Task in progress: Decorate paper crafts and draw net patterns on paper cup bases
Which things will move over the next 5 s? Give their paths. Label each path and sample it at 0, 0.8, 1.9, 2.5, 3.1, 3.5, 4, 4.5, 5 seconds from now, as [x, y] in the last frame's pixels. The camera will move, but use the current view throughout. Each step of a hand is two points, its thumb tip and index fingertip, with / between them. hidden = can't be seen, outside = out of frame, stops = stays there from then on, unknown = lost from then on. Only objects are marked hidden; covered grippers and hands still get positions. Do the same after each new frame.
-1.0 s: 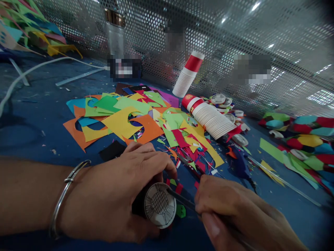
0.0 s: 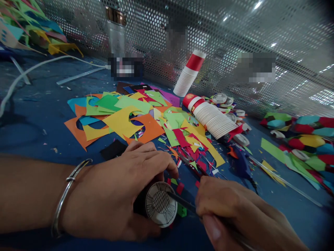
clear pen with black tip: [220, 222] [222, 220] [222, 226] [223, 228] [226, 230] [223, 228] [225, 226] [221, 223] [222, 228]
left hand: [153, 225]/[172, 184] [156, 234]/[170, 189] [156, 238]/[167, 196] [156, 235]/[170, 197] [156, 233]/[169, 194] [155, 234]/[170, 187] stops
right hand: [210, 209]/[204, 221] [214, 206]/[205, 214] [212, 212]/[204, 226] [216, 212]/[202, 225] [219, 211]/[208, 227] [211, 212]/[207, 229] [218, 209]/[208, 224] [212, 206]/[200, 214] [213, 209]/[204, 224]

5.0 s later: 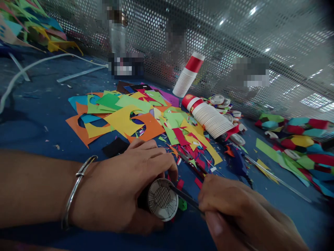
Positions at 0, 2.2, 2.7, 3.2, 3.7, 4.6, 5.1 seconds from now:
paper cup base craft with net pattern: [163, 199] [162, 199] [163, 199] [163, 199] [162, 193] [159, 193] [162, 195]
clear pen with black tip: [222, 218] hidden hidden hidden [226, 198] [241, 197] [211, 177]
left hand: [157, 230]/[172, 185] [158, 230]/[174, 182] [159, 227]/[174, 182] [156, 215]/[176, 184] [155, 210]/[177, 177] [153, 205]/[179, 176] [153, 201]/[174, 178]

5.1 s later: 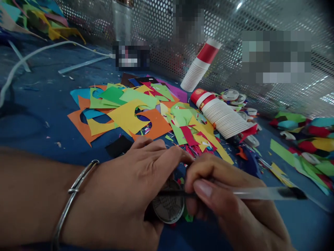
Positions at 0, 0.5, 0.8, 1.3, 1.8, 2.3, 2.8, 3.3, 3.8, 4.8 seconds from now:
paper cup base craft with net pattern: [169, 202] [168, 201] [168, 201] [168, 201] [168, 201] [168, 201] [167, 188] [170, 189] [170, 188] [174, 162]
clear pen with black tip: [232, 193] [256, 210] [261, 208] [262, 212] [275, 217] [275, 226] [274, 222] [273, 230] [268, 231] [303, 189]
left hand: [158, 207]/[183, 185] [158, 211]/[186, 179] [158, 211]/[180, 181] [157, 212]/[181, 181] [157, 212]/[190, 178] [159, 217]/[191, 181] [153, 201]/[186, 170] [154, 202]/[192, 172] [154, 204]/[190, 173] [158, 169]/[198, 128]
right hand: [193, 179]/[190, 199] [215, 183]/[213, 203] [215, 178]/[209, 199] [216, 181]/[207, 201] [216, 184]/[212, 207] [217, 188]/[215, 213] [222, 187]/[216, 210] [215, 198]/[213, 222] [207, 196]/[207, 220] [267, 147]/[243, 147]

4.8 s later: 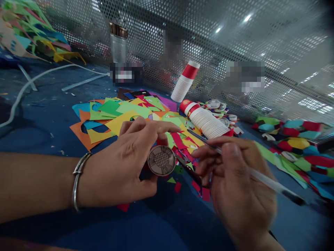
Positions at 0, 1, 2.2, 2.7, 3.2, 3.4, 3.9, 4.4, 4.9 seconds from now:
paper cup base craft with net pattern: [162, 160] [164, 161] [166, 163] [165, 160] [163, 145] [163, 141] [165, 141] [165, 143] [169, 138]
clear pen with black tip: [248, 169] [211, 163] [212, 160] [218, 159] [207, 165] [203, 168] [205, 169] [205, 167] [206, 165]
left hand: [150, 169]/[178, 131] [173, 166]/[169, 127] [170, 173]/[165, 165] [174, 167]/[166, 157] [177, 146]/[172, 133] [176, 143]/[168, 132] [178, 141]/[167, 132] [176, 148]/[161, 135] [171, 135]/[164, 135]
right hand: [226, 142]/[212, 144] [175, 158]/[181, 148] [182, 149]/[186, 146] [189, 144]/[190, 144] [184, 146]/[178, 150] [175, 154]/[174, 161] [174, 155]/[175, 162] [176, 152]/[176, 160] [178, 149]/[181, 163]

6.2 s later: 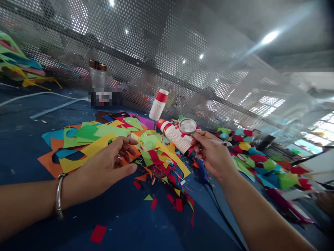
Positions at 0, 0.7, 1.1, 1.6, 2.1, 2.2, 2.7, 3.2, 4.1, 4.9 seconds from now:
paper cup base craft with net pattern: [188, 126] [197, 129] stops
clear pen with black tip: [217, 142] [214, 137] [188, 154] [182, 163] [175, 172] [175, 172] [178, 174] [178, 175] [183, 165] [194, 152]
red and white paper cup: [162, 97] [162, 97] [162, 97] [162, 97] [162, 97] [162, 97] [162, 97] [165, 88] [171, 91] [151, 129]
red and white paper cup: hidden hidden hidden hidden hidden hidden hidden [163, 97] [178, 101] [167, 138]
left hand: [138, 161]/[136, 144] [140, 168]/[140, 154] [136, 157]/[134, 154] [133, 163]/[131, 166] [157, 107]/[156, 102] [161, 95]/[160, 90] [169, 90]/[168, 86] [173, 84]/[170, 80] [173, 80]/[170, 79] [154, 125]/[149, 121]
right hand: [193, 132]/[191, 135] [200, 131]/[202, 128] [181, 151]/[178, 150] [177, 161]/[170, 158] [174, 167]/[166, 168] [174, 167]/[166, 169] [175, 170]/[167, 172] [175, 171]/[170, 175] [178, 160]/[172, 160] [187, 149]/[184, 148]

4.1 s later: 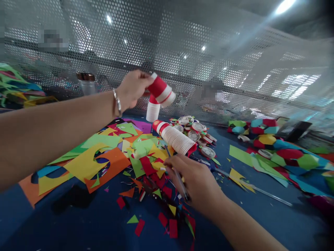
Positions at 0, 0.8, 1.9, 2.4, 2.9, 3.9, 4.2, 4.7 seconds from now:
clear pen with black tip: [177, 174] [190, 157] [192, 159] [193, 160] [207, 155] [223, 150] [223, 149] [175, 178]
red and white paper cup: [159, 88] [134, 135] [119, 177] stops
red and white paper cup: [167, 98] [157, 142] [156, 124] [154, 85] [155, 97] stops
left hand: [157, 76]/[156, 75] [131, 130]/[128, 125] [148, 123]/[151, 112] [156, 80]/[154, 74] [160, 113]/[159, 110] unknown
right hand: [171, 167]/[164, 168] [181, 153]/[179, 152] [182, 155]/[178, 154] [182, 155]/[179, 154] [194, 148]/[192, 147] [208, 143]/[208, 142] [209, 143]/[208, 143] [175, 173]/[162, 174]

